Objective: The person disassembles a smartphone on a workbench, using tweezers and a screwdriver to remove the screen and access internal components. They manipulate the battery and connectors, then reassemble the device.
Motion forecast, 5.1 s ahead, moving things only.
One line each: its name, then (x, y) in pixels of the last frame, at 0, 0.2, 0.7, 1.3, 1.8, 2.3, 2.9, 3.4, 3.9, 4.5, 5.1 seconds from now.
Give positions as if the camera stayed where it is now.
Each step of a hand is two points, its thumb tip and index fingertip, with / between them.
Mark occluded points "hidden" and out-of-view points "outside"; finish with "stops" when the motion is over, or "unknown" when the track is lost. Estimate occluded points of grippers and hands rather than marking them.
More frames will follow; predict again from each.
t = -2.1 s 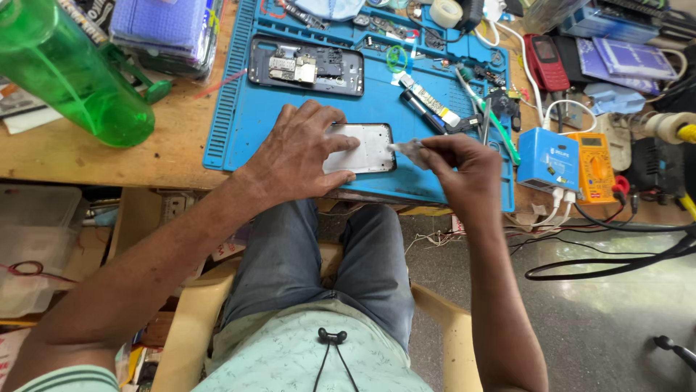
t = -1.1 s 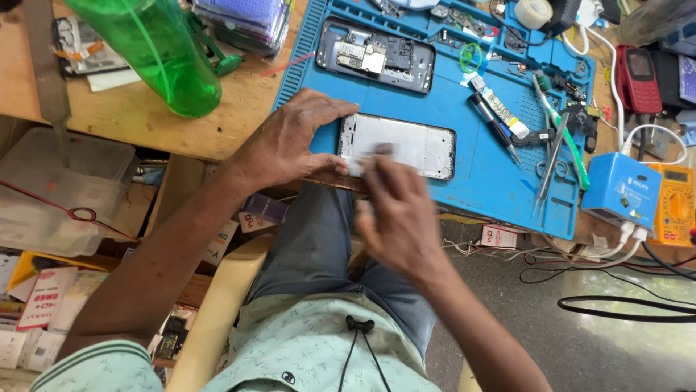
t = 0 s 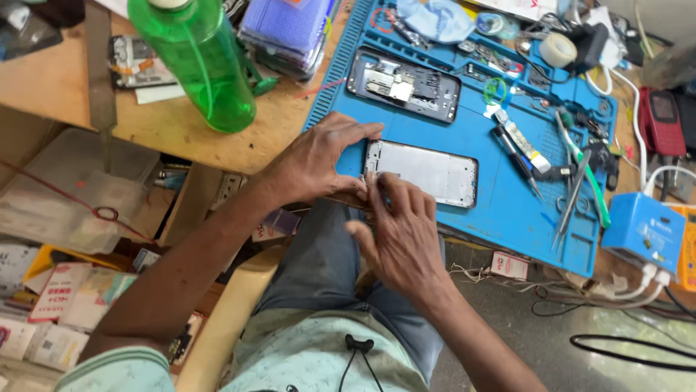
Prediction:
smartphone chassis with battery: (421, 174) (421, 170) (425, 175) (429, 187) (441, 174) (440, 188) (434, 184) stops
crumpled grey wipe: (376, 181) (370, 171) (366, 141) (521, 186) stops
long metal tweezers: (572, 196) (572, 196) (572, 196) (572, 196) (572, 196) (576, 215) (478, 189) (466, 184) (467, 183) (461, 185) (458, 184)
left hand: (362, 188)/(381, 121) (362, 191)/(379, 118) (366, 195)/(374, 111) (374, 192)/(408, 123) (391, 159)/(399, 147) (406, 153)/(412, 142) (398, 158)/(405, 145) stops
right hand: (340, 210)/(367, 156) (384, 189)/(376, 177) (377, 153)/(370, 138) (474, 203)/(506, 158) (472, 192)/(475, 182) (566, 220)/(587, 200) (451, 178)/(454, 164) (438, 170)/(439, 157) (439, 170)/(440, 159) (431, 170)/(433, 158) (429, 170)/(431, 158)

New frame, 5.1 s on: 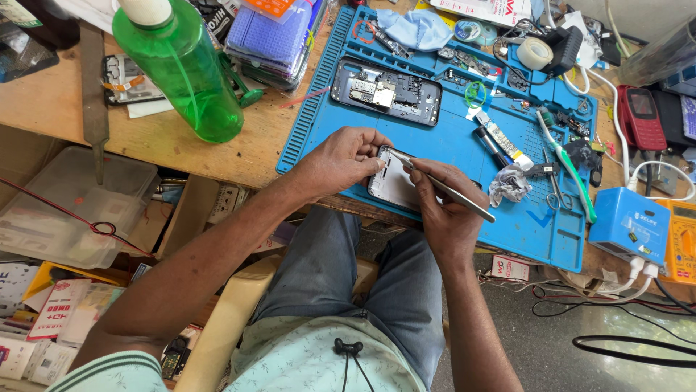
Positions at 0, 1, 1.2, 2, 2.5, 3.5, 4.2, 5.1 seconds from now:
smartphone chassis with battery: (419, 184) (424, 185) (423, 185) (421, 166) (416, 164) stops
long metal tweezers: (442, 185) (435, 190) (438, 192) (425, 217) (409, 227) (406, 226) (404, 227) (415, 222)
left hand: (385, 164)/(392, 152) (385, 164)/(391, 151) (385, 163)/(392, 152) (379, 210)/(363, 139) (386, 216)/(352, 134) (384, 215)/(357, 138) (384, 215)/(357, 137) (388, 220)/(358, 138)
right hand: (415, 173)/(416, 161) (411, 177)/(413, 165) (414, 176)/(414, 164) (409, 203)/(410, 191) (388, 207)/(388, 196) (388, 205)/(388, 195) (389, 206)/(387, 197) (395, 204)/(396, 192)

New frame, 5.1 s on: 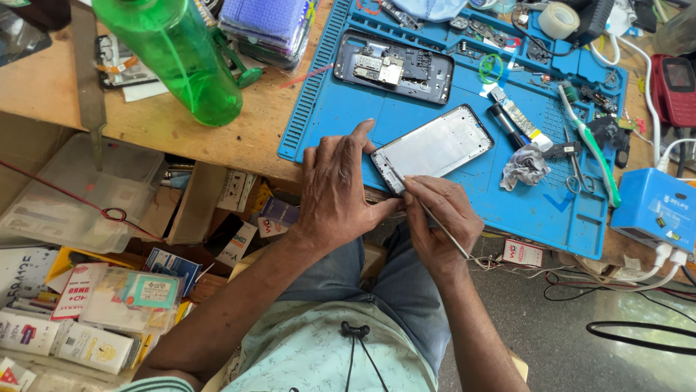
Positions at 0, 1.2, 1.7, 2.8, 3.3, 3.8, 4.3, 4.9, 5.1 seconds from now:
smartphone chassis with battery: (432, 149) (441, 163) (441, 163) (441, 163) (441, 163) (441, 163) (441, 163) (469, 155) (446, 173)
long metal tweezers: (431, 213) (489, 239) (437, 283) (449, 197) (539, 219) (541, 186) (523, 170) (552, 203) (565, 222)
phone motherboard with metal shields: (378, 65) (378, 65) (378, 65) (378, 65) (378, 65) (390, 75) (480, 149) (593, 181) (561, 165)
left hand: (400, 208)/(369, 121) (370, 150)/(370, 150) (371, 252)/(358, 261) (373, 153)/(371, 142) (365, 131)/(354, 134) (369, 70)/(385, 47) (460, 154)/(485, 123) (472, 167)/(493, 111) (428, 136)/(482, 141)
right hand: (409, 191)/(410, 180) (478, 227)/(484, 217) (408, 282)/(407, 266) (429, 185)/(434, 171) (567, 201)/(543, 210) (548, 200)/(561, 200) (499, 170)/(514, 140) (605, 202)/(622, 187) (581, 183)/(598, 160)

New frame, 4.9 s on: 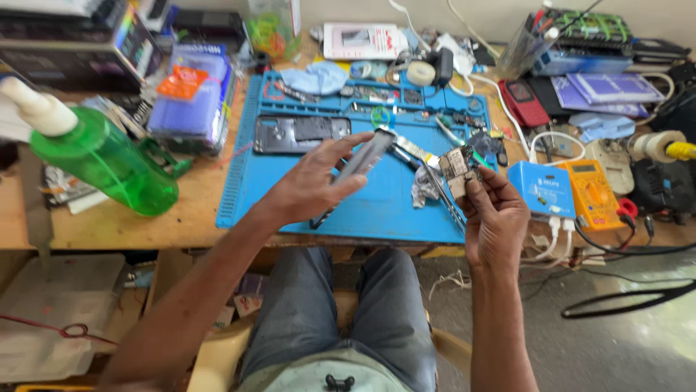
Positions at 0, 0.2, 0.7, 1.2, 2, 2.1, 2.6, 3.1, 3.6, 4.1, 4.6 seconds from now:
smartphone chassis with battery: (353, 176) (331, 193) (336, 187) (337, 188) (334, 187) (335, 187) (341, 191) stops
long metal tweezers: (443, 196) (445, 207) hidden hidden hidden (414, 184) (414, 192) stops
phone motherboard with metal shields: (459, 170) (422, 164) (379, 145) (380, 140) (384, 139) (389, 143) (365, 145) (351, 154) stops
left hand: (359, 184)/(363, 140) (307, 169)/(356, 163) (318, 153)/(362, 158) (319, 157)/(360, 162) (317, 155)/(356, 163) (322, 162)/(350, 156) (344, 185)/(354, 155) stops
right hand: (473, 183)/(480, 168) (441, 173)/(446, 153) (401, 151)/(403, 132) (400, 150)/(406, 122) (405, 154)/(408, 133) (408, 150)/(411, 135) (367, 135)/(358, 125) (349, 144)/(339, 137) (351, 145)/(341, 138) stops

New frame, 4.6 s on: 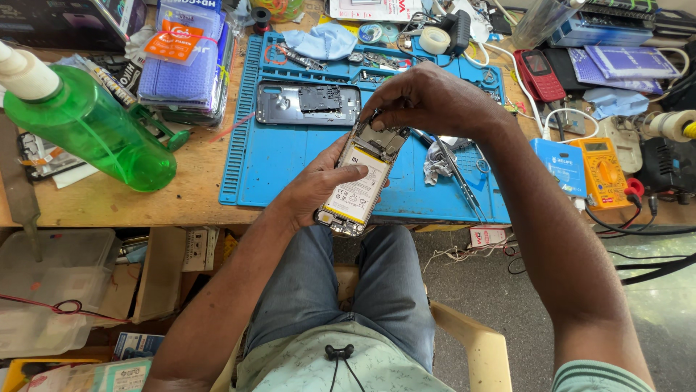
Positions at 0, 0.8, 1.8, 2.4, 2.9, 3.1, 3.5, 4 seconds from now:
phone motherboard with metal shields: (382, 136) (379, 139) (375, 139) (361, 137) (357, 140) (358, 142) (362, 149) (359, 151)
left hand: (365, 168)/(369, 132) (366, 170)/(370, 134) (367, 170)/(371, 135) (336, 135)/(357, 133) (344, 135)/(357, 131) (344, 136)/(357, 135) (344, 138)/(359, 139) (355, 150)/(361, 139)
right hand: (375, 127)/(364, 116) (373, 127)/(364, 114) (364, 132)/(359, 109) (386, 137)/(384, 119) (380, 136)/(381, 118) (379, 141)/(380, 122) (383, 138)/(379, 130) (375, 153)/(376, 128)

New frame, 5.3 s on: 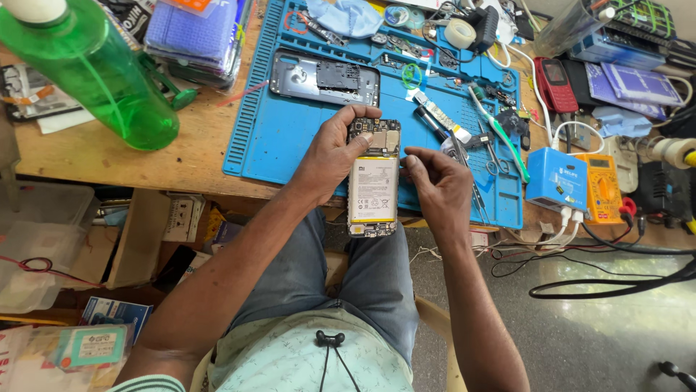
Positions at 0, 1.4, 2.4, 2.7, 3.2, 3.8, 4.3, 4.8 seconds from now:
smartphone chassis with battery: (374, 177) (372, 180) (376, 172) (385, 177) (379, 172) (378, 172) (383, 165) (383, 168)
phone motherboard with metal shields: (376, 137) (375, 140) (365, 139) (365, 152) (345, 162) (344, 163) (348, 154) (348, 156)
left hand: (372, 137)/(381, 117) (372, 141)/(381, 121) (340, 116)/(368, 114) (353, 141)/(367, 135) (331, 185)/(342, 154) (335, 192)/(350, 148) (336, 185)/(356, 148) (341, 174)/(350, 136)
right hand: (411, 160)/(409, 150) (400, 152)/(396, 153) (369, 222)/(410, 148) (392, 226)/(410, 153) (410, 186)/(386, 138) (470, 180)/(481, 148) (475, 192)/(485, 169) (432, 173)/(438, 152)

